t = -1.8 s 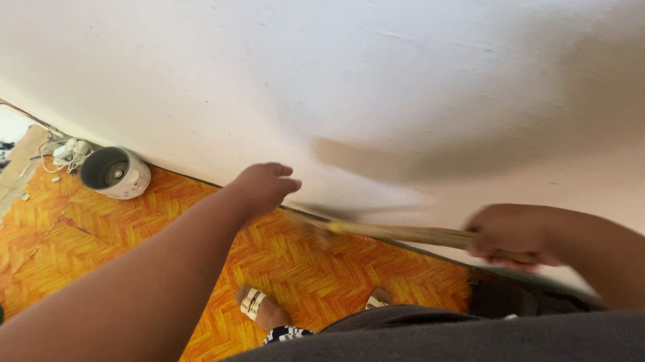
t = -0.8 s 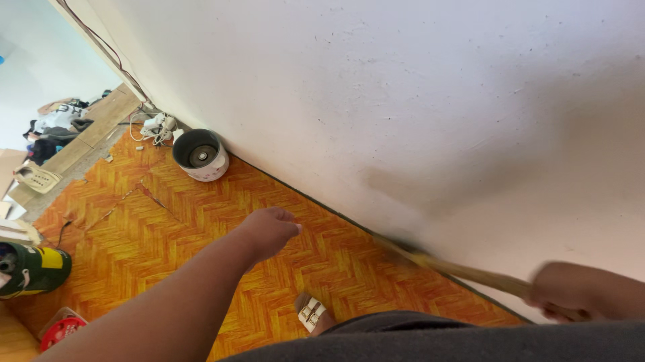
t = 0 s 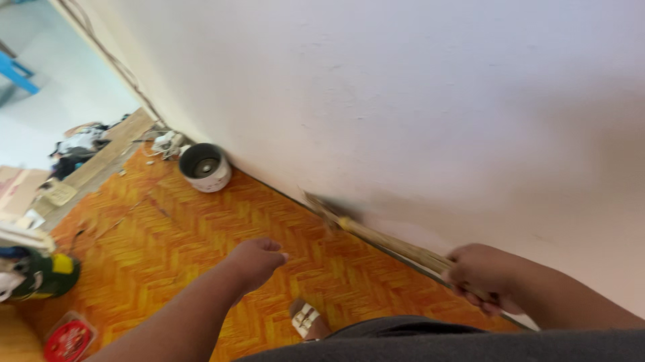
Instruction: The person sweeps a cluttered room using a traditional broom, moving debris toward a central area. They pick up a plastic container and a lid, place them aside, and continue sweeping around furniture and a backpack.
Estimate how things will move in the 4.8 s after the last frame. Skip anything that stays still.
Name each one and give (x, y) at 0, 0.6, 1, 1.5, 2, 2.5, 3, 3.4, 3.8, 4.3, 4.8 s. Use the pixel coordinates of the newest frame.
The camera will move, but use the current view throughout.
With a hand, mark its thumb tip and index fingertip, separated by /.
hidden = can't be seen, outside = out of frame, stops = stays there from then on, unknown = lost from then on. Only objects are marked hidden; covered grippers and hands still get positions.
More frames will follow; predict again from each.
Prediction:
short straw broom with bamboo handle: (383, 240) (444, 334) (398, 292) (263, 296) (285, 283) (164, 284) (239, 289) (162, 259) (218, 225) (225, 172) (201, 163)
left hand: (286, 256)/(278, 249) (321, 324)/(309, 308) (269, 331)/(260, 316) (126, 339)/(130, 328) (119, 300)/(131, 293) (94, 325)/(103, 317) (73, 321)/(86, 313) (68, 302)/(80, 295) (68, 286)/(77, 282) (136, 204)/(139, 208) (123, 214)/(124, 223)
right hand: (456, 280)/(451, 272) (474, 351)/(480, 357) (445, 328)/(451, 336) (278, 314)/(279, 319) (307, 313)/(309, 322) (196, 297)/(195, 301) (251, 303)/(255, 300) (195, 282)/(199, 273) (240, 235)/(243, 238) (241, 173)/(239, 175) (215, 161)/(215, 162)

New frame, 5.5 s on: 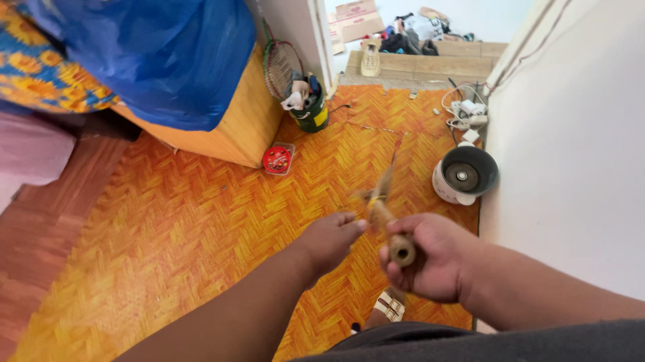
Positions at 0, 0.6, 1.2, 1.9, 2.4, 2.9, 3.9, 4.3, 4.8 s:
short straw broom with bamboo handle: (382, 214) outside outside outside (356, 300) (438, 159) (345, 158) (276, 175) (322, 87)
left hand: (364, 224)/(356, 220) outside outside outside (318, 361)/(306, 344) (336, 310)/(322, 300) (313, 201)/(310, 194) (249, 165)/(251, 161) (262, 102)/(265, 105)
right hand: (395, 228)/(391, 235) outside outside (382, 338)/(385, 340) (403, 297)/(409, 302) (469, 159)/(470, 163) (366, 168)/(369, 168) (303, 164)/(306, 166) (343, 96)/(342, 102)

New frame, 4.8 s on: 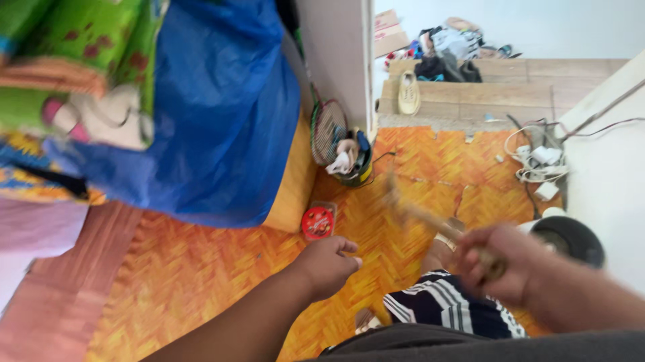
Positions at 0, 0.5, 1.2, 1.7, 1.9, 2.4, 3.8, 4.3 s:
short straw broom with bamboo handle: (428, 219) (527, 101) (612, 41) outside outside outside outside outside
left hand: (360, 264)/(354, 251) (448, 123)/(435, 124) (576, 8)/(559, 12) outside outside outside outside outside/(620, 9)
right hand: (465, 240)/(464, 247) (581, 88)/(569, 97) (638, 63)/(637, 67) outside outside outside outside outside

